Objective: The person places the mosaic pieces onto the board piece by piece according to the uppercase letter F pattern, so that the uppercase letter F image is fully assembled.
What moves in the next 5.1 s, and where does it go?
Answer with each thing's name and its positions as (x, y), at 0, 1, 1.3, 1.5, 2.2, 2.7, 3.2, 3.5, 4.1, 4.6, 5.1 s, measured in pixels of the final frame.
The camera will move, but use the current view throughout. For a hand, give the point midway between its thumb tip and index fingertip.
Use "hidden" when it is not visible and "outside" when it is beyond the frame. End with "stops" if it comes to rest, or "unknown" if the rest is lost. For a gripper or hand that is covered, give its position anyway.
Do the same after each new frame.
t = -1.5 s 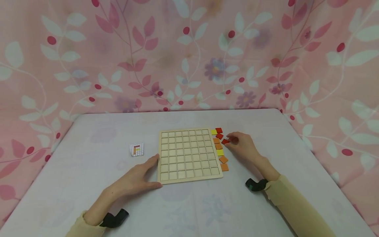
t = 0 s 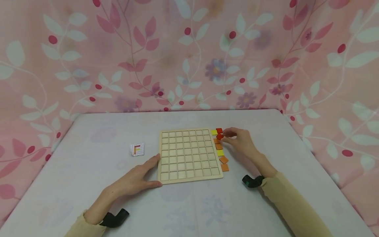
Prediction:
red mosaic tile: (221, 137) (197, 133) (195, 134) (194, 134) (193, 138) stops
right hand: (221, 137) (198, 131) (196, 132) (195, 133) (194, 137) (193, 137) (193, 137) (193, 137) (210, 125) (220, 128) (220, 134)

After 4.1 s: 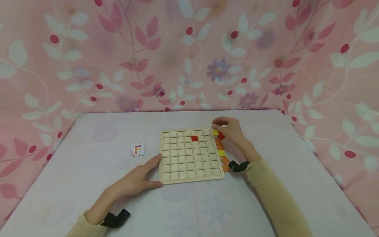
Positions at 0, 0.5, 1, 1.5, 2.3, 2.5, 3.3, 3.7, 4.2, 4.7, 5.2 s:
red mosaic tile: (221, 137) (221, 137) (221, 137) (221, 135) (222, 133) (222, 133) (222, 133) (220, 132) (214, 131) (199, 132) (191, 134)
right hand: (211, 125) (222, 128) (221, 134) (222, 134) (223, 133) (223, 134) (223, 133) (221, 132) (215, 131) (200, 131) (191, 133)

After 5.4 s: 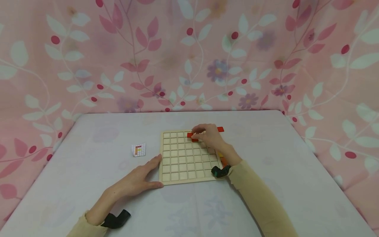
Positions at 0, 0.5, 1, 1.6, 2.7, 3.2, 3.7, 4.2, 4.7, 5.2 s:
right hand: (190, 135) (188, 136) (187, 138) (187, 138) (188, 138) (206, 126) (221, 127) stops

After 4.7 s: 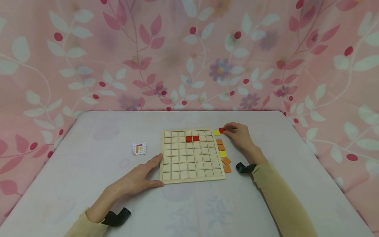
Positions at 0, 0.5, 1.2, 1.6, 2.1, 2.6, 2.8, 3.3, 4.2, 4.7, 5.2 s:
red mosaic tile: (222, 130) (222, 131) (222, 130) (210, 128) (192, 132) (183, 135) (181, 136) stops
right hand: (223, 130) (223, 130) (223, 129) (211, 128) (192, 131) (183, 135) (181, 136) (182, 138) (181, 139) (182, 138) (189, 130)

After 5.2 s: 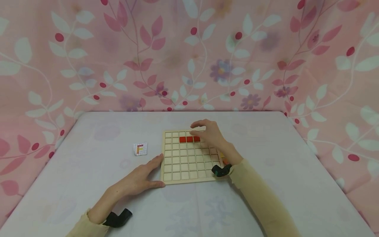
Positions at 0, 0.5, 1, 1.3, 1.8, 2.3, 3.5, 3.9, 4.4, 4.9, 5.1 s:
orange mosaic tile: (220, 142) (220, 142) (220, 142) (220, 142) (220, 142) (220, 142) (211, 137) (197, 138) (185, 140) (183, 146) (183, 146)
right hand: (190, 130) (217, 134) (224, 139) (223, 142) (222, 142) (222, 142) (213, 137) (199, 137) (186, 141) (184, 146) (184, 145)

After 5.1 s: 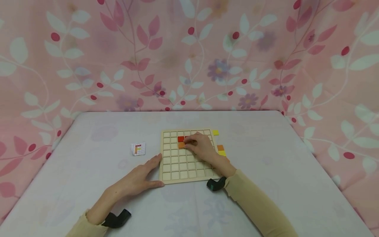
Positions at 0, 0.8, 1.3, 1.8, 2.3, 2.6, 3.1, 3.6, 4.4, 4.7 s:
orange mosaic tile: (220, 147) (220, 147) (220, 147) (220, 147) (220, 147) (220, 147) (221, 148) (221, 147) (203, 143) (192, 144)
right hand: (182, 145) (182, 145) (184, 143) (209, 139) (224, 144) (224, 147) (222, 148) (222, 148) (204, 143) (193, 144)

